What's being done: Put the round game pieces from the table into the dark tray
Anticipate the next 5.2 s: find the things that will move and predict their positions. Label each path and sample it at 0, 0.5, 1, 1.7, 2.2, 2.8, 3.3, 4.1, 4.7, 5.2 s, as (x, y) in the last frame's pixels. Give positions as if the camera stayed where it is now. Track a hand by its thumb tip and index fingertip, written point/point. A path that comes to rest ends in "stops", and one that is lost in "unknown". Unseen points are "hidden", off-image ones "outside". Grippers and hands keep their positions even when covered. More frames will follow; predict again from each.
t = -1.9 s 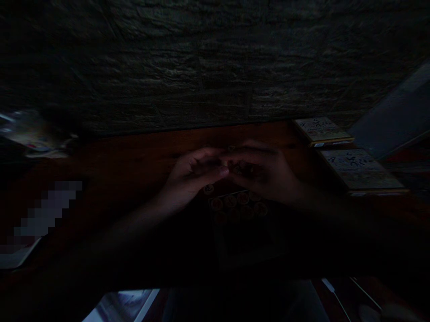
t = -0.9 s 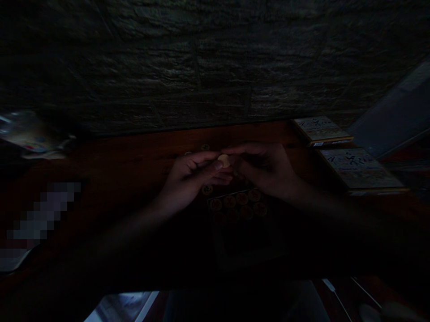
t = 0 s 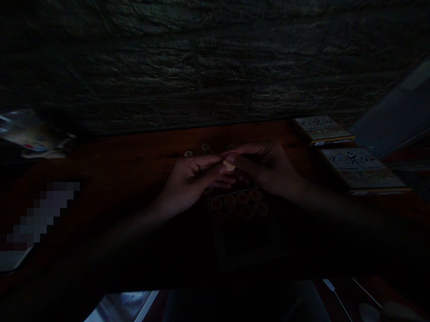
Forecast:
left hand: (232, 164)/(237, 161) (229, 161)/(228, 159) (231, 169)/(229, 160) (227, 162)/(232, 162) (224, 161)/(225, 161) (224, 161)/(227, 158) (218, 159)/(224, 153) (225, 167)/(230, 173) (224, 171)/(231, 175) (225, 171)/(232, 175)
right hand: (225, 160)/(220, 160) (223, 172)/(218, 157) (226, 158)/(221, 157) (222, 179)/(217, 158) (222, 178)/(219, 159) (224, 175)/(221, 159) (224, 177)/(223, 166) (237, 247)/(221, 241) (239, 245)/(224, 254) (235, 245)/(226, 257)

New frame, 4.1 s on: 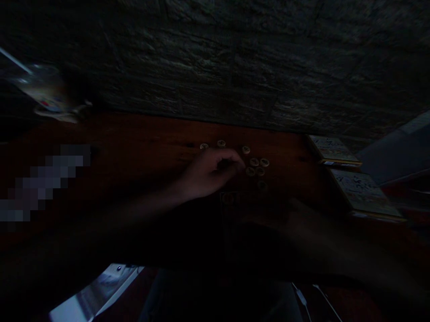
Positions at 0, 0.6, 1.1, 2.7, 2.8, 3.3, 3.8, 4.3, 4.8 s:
round wooden game piece with red character: hidden hidden hidden (190, 177) (190, 177) (195, 163) (217, 143) (255, 135) (256, 156)
left hand: (243, 165)/(246, 172) (241, 168)/(246, 174) (242, 170)/(247, 174) (201, 163)/(206, 158) (193, 179)/(202, 169) (196, 175)/(200, 167) (225, 151)/(218, 142) (262, 137)/(254, 128) (259, 157)/(256, 150)
right hand: (245, 242)/(232, 233) (245, 241)/(230, 247) (242, 240)/(232, 250) (268, 157)/(269, 169) (265, 157)/(270, 170) (262, 158)/(265, 168) (263, 157)/(266, 172) (258, 130)/(248, 147) (256, 151)/(245, 158)

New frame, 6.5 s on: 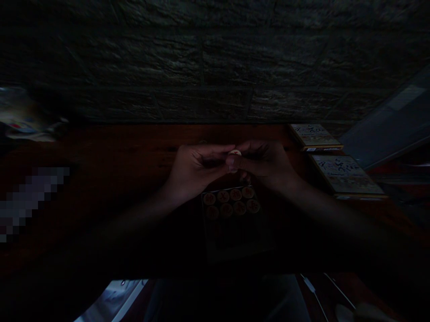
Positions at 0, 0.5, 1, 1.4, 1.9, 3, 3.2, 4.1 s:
left hand: (239, 166)/(237, 148) (233, 151)/(232, 143) (239, 168)/(240, 149) (238, 158)/(236, 148) (234, 151)/(233, 143) (233, 148)/(235, 150) (234, 151)/(235, 149) (236, 152)/(235, 151)
right hand: (226, 162)/(229, 159) (229, 155)/(226, 157) (226, 159)/(231, 161) (228, 154)/(228, 161) (230, 153)/(231, 147) (226, 165)/(225, 145) stops

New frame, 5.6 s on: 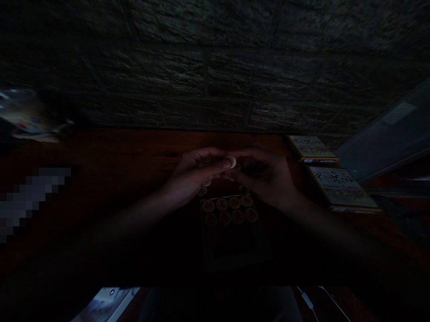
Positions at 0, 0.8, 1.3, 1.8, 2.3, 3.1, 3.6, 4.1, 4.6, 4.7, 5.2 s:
left hand: (234, 163)/(231, 158) (232, 163)/(231, 154) (232, 160)/(232, 156) (236, 171)/(234, 156) (241, 175)/(237, 162) (237, 172)/(233, 160) (233, 163)/(231, 155) (233, 163)/(236, 159) (227, 159)/(233, 158) (228, 159)/(233, 158) (223, 151)/(226, 157)
right hand: (227, 173)/(226, 157) (227, 170)/(229, 162) (232, 158)/(230, 166) (226, 171)/(228, 162) (232, 158)/(234, 172) (227, 170)/(230, 167) (226, 171)/(227, 159) (227, 174)/(224, 157) (227, 172)/(227, 159) (227, 172)/(227, 160) (229, 176)/(228, 164)

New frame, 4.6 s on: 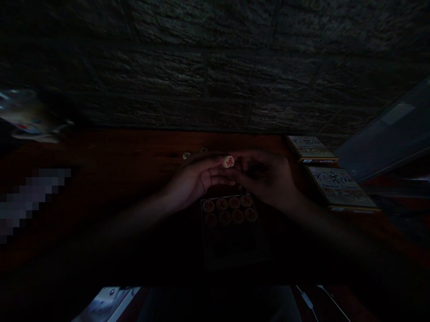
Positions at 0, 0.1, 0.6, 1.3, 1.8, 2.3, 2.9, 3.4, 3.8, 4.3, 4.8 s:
round wooden game piece with red character: (229, 162) (229, 163) (231, 164) hidden hidden hidden (213, 235) stops
round wooden game piece with black character: hidden hidden hidden hidden hidden hidden (198, 175) (198, 175) (197, 174) (193, 152) (230, 156)
left hand: (228, 159)/(233, 159) (228, 159)/(233, 158) (223, 151)/(226, 157) (211, 201)/(216, 195) (206, 208)/(200, 195) (206, 202)/(199, 192) (189, 159)/(189, 163) (196, 176)/(204, 171) (201, 179)/(201, 175) (202, 154)/(196, 149) (237, 157)/(233, 149)
right hand: (227, 172)/(227, 159) (227, 172)/(227, 160) (229, 176)/(228, 164) (226, 247)/(211, 242) (221, 237)/(204, 235) (219, 239)/(204, 243) (238, 173)/(236, 178) (238, 158)/(231, 154) (240, 157)/(232, 153) (237, 156)/(230, 156) (234, 157)/(228, 162)

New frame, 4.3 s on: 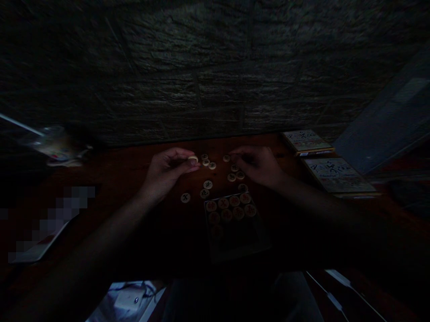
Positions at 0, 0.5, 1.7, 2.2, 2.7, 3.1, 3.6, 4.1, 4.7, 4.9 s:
round wooden game piece with black character: (193, 160) (225, 159) (226, 165) (225, 166) (224, 166) (223, 170) (224, 167) (226, 168) (223, 169) (223, 169)
left hand: (200, 160)/(195, 157) (231, 159)/(227, 153) (226, 166)/(226, 159) (224, 163)/(225, 157) (231, 174)/(229, 160) (230, 167)/(229, 165) (232, 174)/(230, 160) (229, 177)/(230, 165) (227, 173)/(228, 164) (228, 173)/(227, 163)
right hand: (233, 158)/(227, 159) (229, 160)/(225, 165) (220, 169)/(229, 173) (221, 176)/(225, 161) (221, 169)/(227, 162) (219, 167)/(228, 167) (220, 169)/(227, 164) (218, 175)/(224, 172) (220, 173)/(223, 167) (218, 172)/(222, 166)

